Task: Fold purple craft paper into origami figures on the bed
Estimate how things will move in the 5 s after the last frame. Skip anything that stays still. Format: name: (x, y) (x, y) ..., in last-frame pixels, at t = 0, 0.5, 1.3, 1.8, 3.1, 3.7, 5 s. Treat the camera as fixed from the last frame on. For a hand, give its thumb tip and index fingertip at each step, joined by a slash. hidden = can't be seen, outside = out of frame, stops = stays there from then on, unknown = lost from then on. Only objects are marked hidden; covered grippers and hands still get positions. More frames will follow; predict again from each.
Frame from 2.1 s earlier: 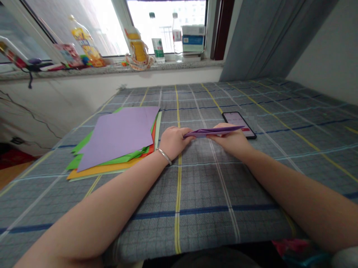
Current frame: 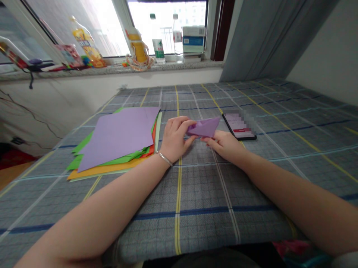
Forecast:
purple origami boat: (204, 128) (199, 136) (202, 140) (203, 145) (204, 147) (204, 143) (201, 137)
left hand: (196, 135)/(195, 124) (193, 140)/(199, 136) (197, 144)/(202, 144) (196, 145)/(199, 147) (194, 147)/(197, 152) (192, 145)/(198, 147) (182, 138)/(193, 127)
right hand: (203, 140)/(201, 140) (209, 142)/(203, 125) (209, 143)/(204, 146) (209, 146)/(206, 148) (212, 147)/(206, 150) (213, 142)/(206, 147) (201, 156)/(210, 152)

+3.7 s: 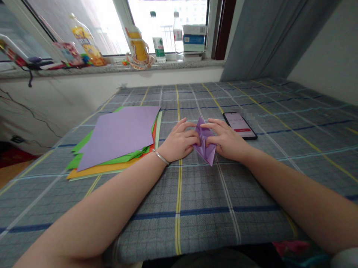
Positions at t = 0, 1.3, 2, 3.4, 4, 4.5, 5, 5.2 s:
purple origami boat: (205, 143) (202, 136) (212, 109) stops
left hand: (193, 144)/(199, 146) (183, 137)/(194, 127) (184, 136)/(189, 126) (185, 140)/(189, 133) (157, 138)/(150, 135) (148, 138)/(149, 141) (149, 143)/(146, 145) (149, 140)/(147, 142)
right hand: (214, 142)/(206, 147) (202, 156)/(210, 152) (219, 110)/(223, 110) (212, 119)/(214, 105) (206, 140)/(205, 137) stops

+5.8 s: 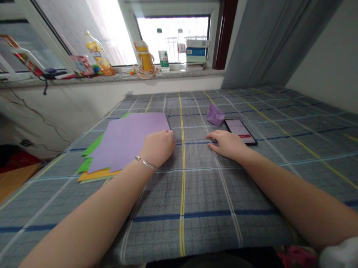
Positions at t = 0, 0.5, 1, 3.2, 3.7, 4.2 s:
purple paper sheet: (142, 137) (182, 138) (189, 145) (197, 142) (197, 142) (198, 138)
left hand: (173, 140)/(170, 142) (203, 157)/(199, 161) (179, 150)/(180, 139) unknown
right hand: (209, 144)/(206, 138) (206, 151)/(195, 148) (214, 152)/(206, 154) (217, 141)/(221, 140) (217, 142)/(220, 124) (218, 136)/(224, 117)

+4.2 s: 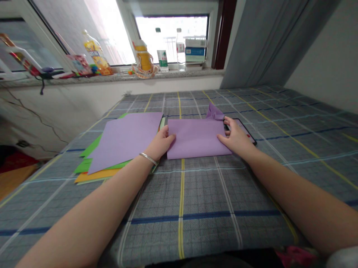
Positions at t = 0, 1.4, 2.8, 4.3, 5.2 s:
purple paper sheet: (197, 138) (200, 144) (203, 146) (200, 148) (200, 149)
left hand: (178, 137)/(179, 130) (177, 131)/(176, 122) (179, 133)/(178, 129) (179, 138)/(180, 136) (187, 140)/(195, 137)
right hand: (217, 136)/(223, 117) (223, 125)/(225, 121) (221, 127)/(221, 124) (215, 135)/(214, 133) (215, 135)/(213, 133)

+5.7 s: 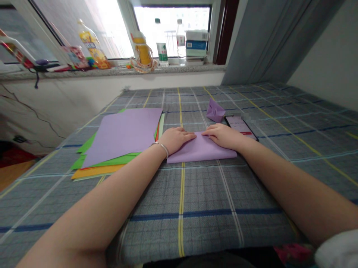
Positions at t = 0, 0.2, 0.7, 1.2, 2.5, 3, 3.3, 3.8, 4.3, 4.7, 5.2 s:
left hand: (187, 140)/(196, 137) (186, 139)/(196, 136) (195, 137)/(197, 134) (199, 139)/(197, 137) (202, 152)/(204, 137) (202, 166)/(206, 139) (201, 167)/(205, 139) (188, 170)/(193, 141) (175, 169)/(183, 140) (171, 170)/(180, 140) (194, 169)/(199, 146)
right hand: (208, 136)/(201, 136) (204, 137)/(201, 134) (200, 139)/(199, 133) (199, 141)/(199, 134) (199, 158)/(200, 131) (203, 164)/(200, 132) (207, 167)/(201, 133) (219, 166)/(211, 137) (228, 165)/(218, 139) (230, 166)/(218, 141) (216, 166)/(208, 144)

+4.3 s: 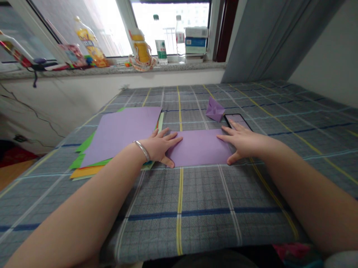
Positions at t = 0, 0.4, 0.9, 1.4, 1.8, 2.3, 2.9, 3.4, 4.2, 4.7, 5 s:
purple paper sheet: (200, 147) (200, 147) (201, 148) (197, 141) (197, 140) (197, 137) (192, 129) (192, 133) (197, 137) (201, 135) (203, 137)
left hand: (174, 168)/(182, 138) (170, 169)/(179, 139) (193, 168)/(198, 144) (200, 156)/(199, 155) (201, 156)/(200, 153) (200, 149)/(197, 149) (187, 137)/(187, 138) (191, 143)/(190, 144) (198, 148)/(194, 148) (188, 143)/(185, 145) (172, 137)/(170, 139)
right hand: (228, 164)/(218, 137) (230, 165)/(218, 140) (215, 165)/(207, 143) (210, 154)/(208, 153) (207, 153)/(208, 153) (209, 148)/(209, 150) (221, 139)/(221, 140) (211, 144)/(213, 140) (208, 149)/(209, 151) (217, 147)/(219, 147) (217, 151)/(218, 151)

